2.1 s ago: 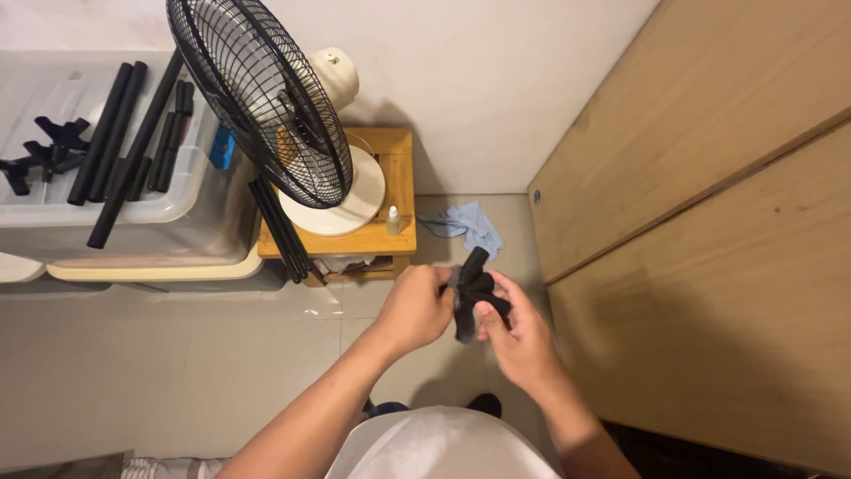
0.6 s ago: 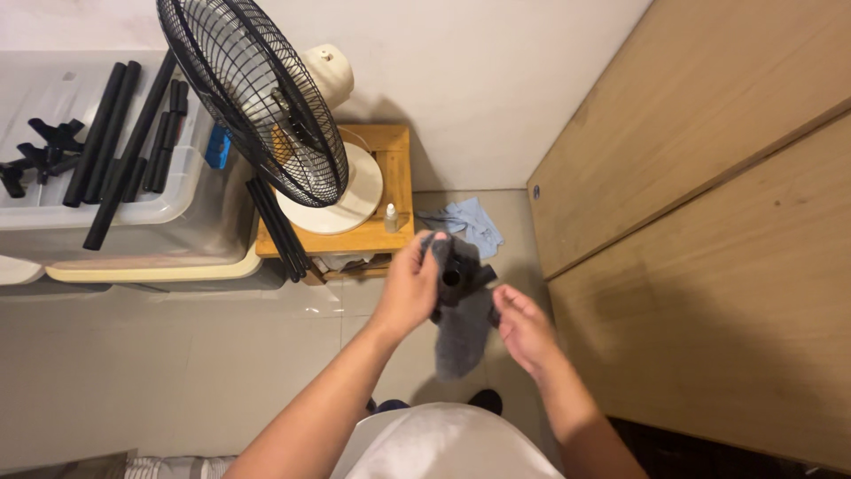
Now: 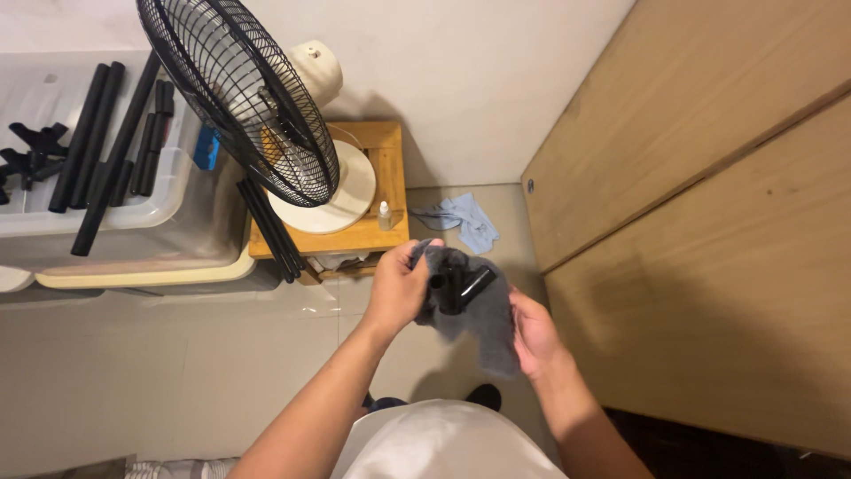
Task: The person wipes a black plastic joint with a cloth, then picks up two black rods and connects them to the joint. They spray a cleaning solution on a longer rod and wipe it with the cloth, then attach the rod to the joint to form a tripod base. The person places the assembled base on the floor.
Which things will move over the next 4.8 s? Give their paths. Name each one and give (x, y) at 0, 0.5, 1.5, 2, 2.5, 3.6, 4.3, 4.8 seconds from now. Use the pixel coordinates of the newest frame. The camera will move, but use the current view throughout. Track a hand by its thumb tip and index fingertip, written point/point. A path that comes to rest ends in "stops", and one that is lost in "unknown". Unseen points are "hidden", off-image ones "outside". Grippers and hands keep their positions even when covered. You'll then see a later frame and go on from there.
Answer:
black plastic multi-socket joint: (457, 285) (449, 286) (446, 291) (443, 277) (497, 247) (484, 258) (482, 263) (475, 267)
dark gray cloth: (484, 314) (469, 300) (470, 288) (425, 255) (461, 277) (466, 265) (458, 272) (446, 261)
left hand: (440, 246)/(438, 266) (432, 243)/(439, 263) (432, 231)/(438, 266) (404, 221)/(408, 254) (458, 263)/(463, 269) (460, 260)/(457, 241) (466, 272)/(467, 263) (437, 256)/(447, 243)
right hand: (504, 288)/(482, 277) (483, 288)/(487, 275) (481, 284)/(482, 276) (515, 272)/(529, 249) (494, 261)/(490, 251) (483, 273)/(476, 253) (482, 277)/(475, 254) (475, 277)/(475, 255)

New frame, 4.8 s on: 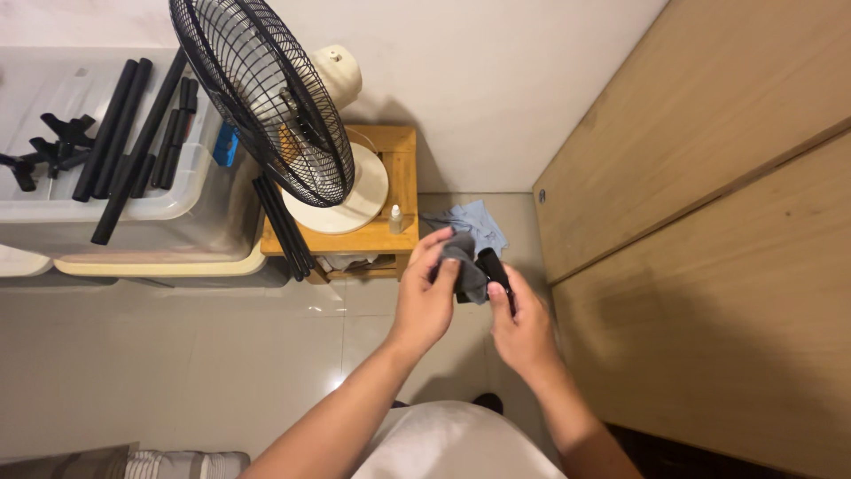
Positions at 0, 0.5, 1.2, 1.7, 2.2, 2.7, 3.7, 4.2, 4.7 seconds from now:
black plastic multi-socket joint: (491, 273) (492, 294) (496, 280) (513, 268) (589, 223) (581, 167) (492, 191) (419, 240) (281, 245)
dark gray cloth: (463, 266) (480, 270) (458, 258) (479, 286) (500, 254) (441, 119) (411, 138) stops
left hand: (454, 260)/(464, 247) (476, 266)/(472, 264) (435, 223)/(439, 216) (498, 273)/(498, 268) (537, 190)/(535, 184) (468, 59)/(467, 50) (486, 165)/(476, 150) (410, 242)/(415, 217) (280, 254)/(280, 254)
right hand: (490, 283)/(491, 261) (487, 298)/(489, 274) (508, 282)/(502, 270) (522, 276)/(515, 259) (607, 226)/(593, 216) (596, 168)/(582, 167) (496, 184)/(490, 195) (406, 228)/(413, 237) (337, 234)/(344, 233)

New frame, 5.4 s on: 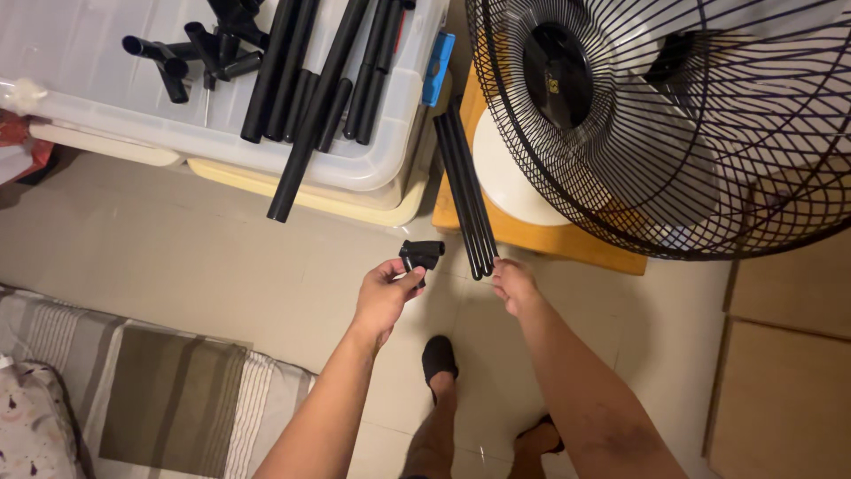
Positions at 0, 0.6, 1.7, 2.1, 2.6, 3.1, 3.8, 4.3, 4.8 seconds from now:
black plastic multi-socket joint: (420, 255) (429, 249) (455, 196) (455, 194) (446, 194) (442, 191) (440, 192) (434, 194) (456, 185)
black rod with end cap: (475, 193) (475, 193) (500, 194) (499, 196) (498, 198) (498, 199) (498, 200) (499, 201) (506, 206)
left hand: (420, 270)/(421, 267) (427, 257)/(430, 258) (454, 205)/(454, 202) (453, 204)/(455, 202) (447, 203)/(449, 202) (442, 201)/(440, 204) (438, 202)/(436, 204) (434, 203)/(434, 205) (454, 190)/(448, 185)
right hand: (496, 260)/(493, 262) (495, 261)/(497, 258) (528, 278)/(520, 273) (528, 278)/(520, 273) (527, 281)/(519, 275) (528, 280)/(521, 276) (529, 282)/(522, 278) (530, 283)/(522, 278) (536, 289)/(528, 284)

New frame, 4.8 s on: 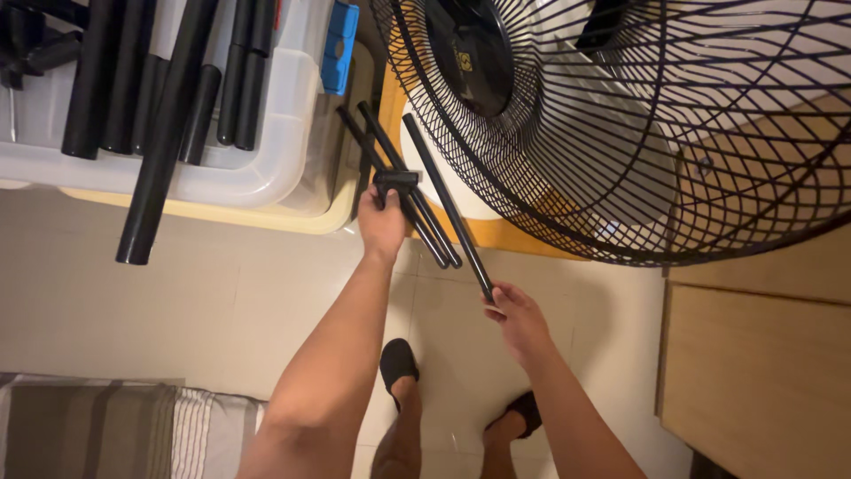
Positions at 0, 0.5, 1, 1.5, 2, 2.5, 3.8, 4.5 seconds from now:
black plastic multi-socket joint: (394, 182) (383, 178) (372, 180) (370, 212) (553, 345) outside outside outside
black rod with end cap: (449, 208) (449, 208) (450, 206) (464, 294) (593, 437) (819, 475) outside outside
black rod with end cap: (394, 189) (392, 178) (378, 197) stops
left hand: (392, 190)/(385, 184) (383, 186)/(383, 186) (370, 190)/(373, 186) (358, 221)/(385, 210) (533, 372)/(568, 366) outside unknown
right hand: (497, 291)/(488, 286) (498, 293)/(491, 286) (499, 293)/(490, 287) (554, 383)/(539, 372) outside/(620, 464) outside outside outside

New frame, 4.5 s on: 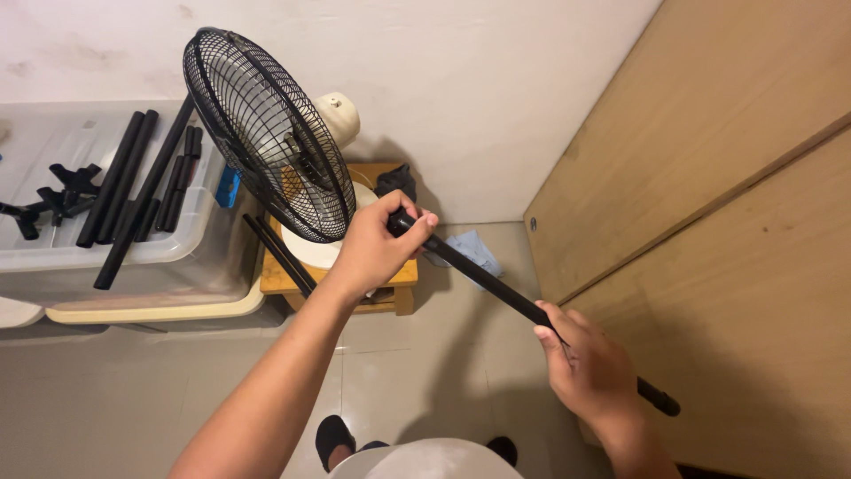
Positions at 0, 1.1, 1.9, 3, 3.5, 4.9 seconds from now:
black plastic multi-socket joint: (404, 225) (421, 221) (439, 244) (409, 223) (412, 214) (436, 252)
black rod with end cap: (545, 323) (547, 311) (548, 313) (551, 302) (557, 283) (526, 334)
left hand: (433, 218)/(413, 227) (450, 213)/(425, 224) (466, 232)/(441, 241) (431, 235)/(427, 176) (434, 206)/(430, 231) (460, 244)/(410, 285)
right hand: (539, 329)/(540, 306) (494, 303)/(528, 293) (486, 293)/(517, 304) (518, 301)/(538, 287) (495, 284)/(517, 267) (531, 259)/(495, 318)

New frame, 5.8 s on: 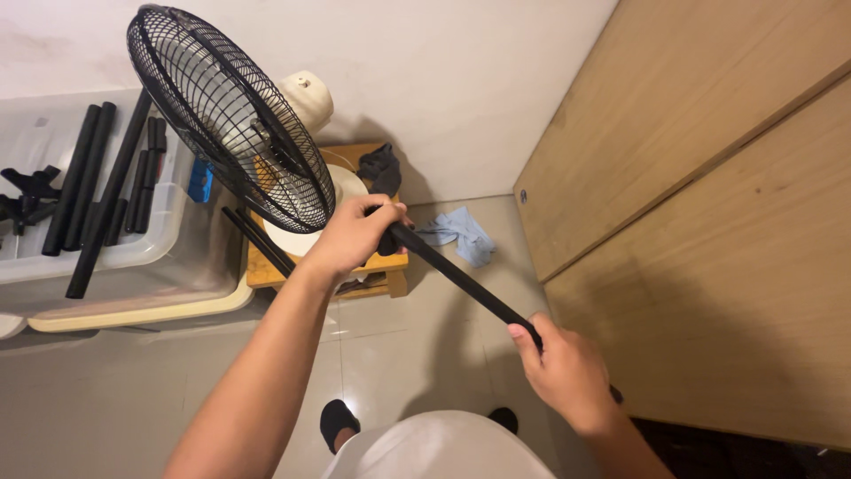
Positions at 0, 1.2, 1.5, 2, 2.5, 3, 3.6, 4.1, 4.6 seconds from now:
black plastic multi-socket joint: (386, 232) (370, 177) (378, 202) (405, 280) (415, 297) (412, 294) (416, 291) (386, 310) (302, 338)
black rod with end cap: (512, 319) (495, 278) (500, 292) (543, 291) (554, 314) (539, 324) (496, 307) (431, 315) (342, 334)
left hand: (403, 205)/(408, 226) (390, 164)/(382, 186) (397, 182)/(388, 204) (413, 218)/(423, 274) (430, 272)/(431, 292) (431, 279)/(436, 293) (427, 249)/(435, 260) (404, 309)/(395, 281) (295, 323)/(293, 329)
right hand: (513, 326)/(531, 334) (494, 278)/(514, 309) (505, 280)/(512, 317) (488, 287)/(502, 278) (496, 275)/(509, 312) (484, 282)/(505, 323) (437, 295)/(440, 277) (418, 289)/(414, 313) (320, 308)/(319, 312)

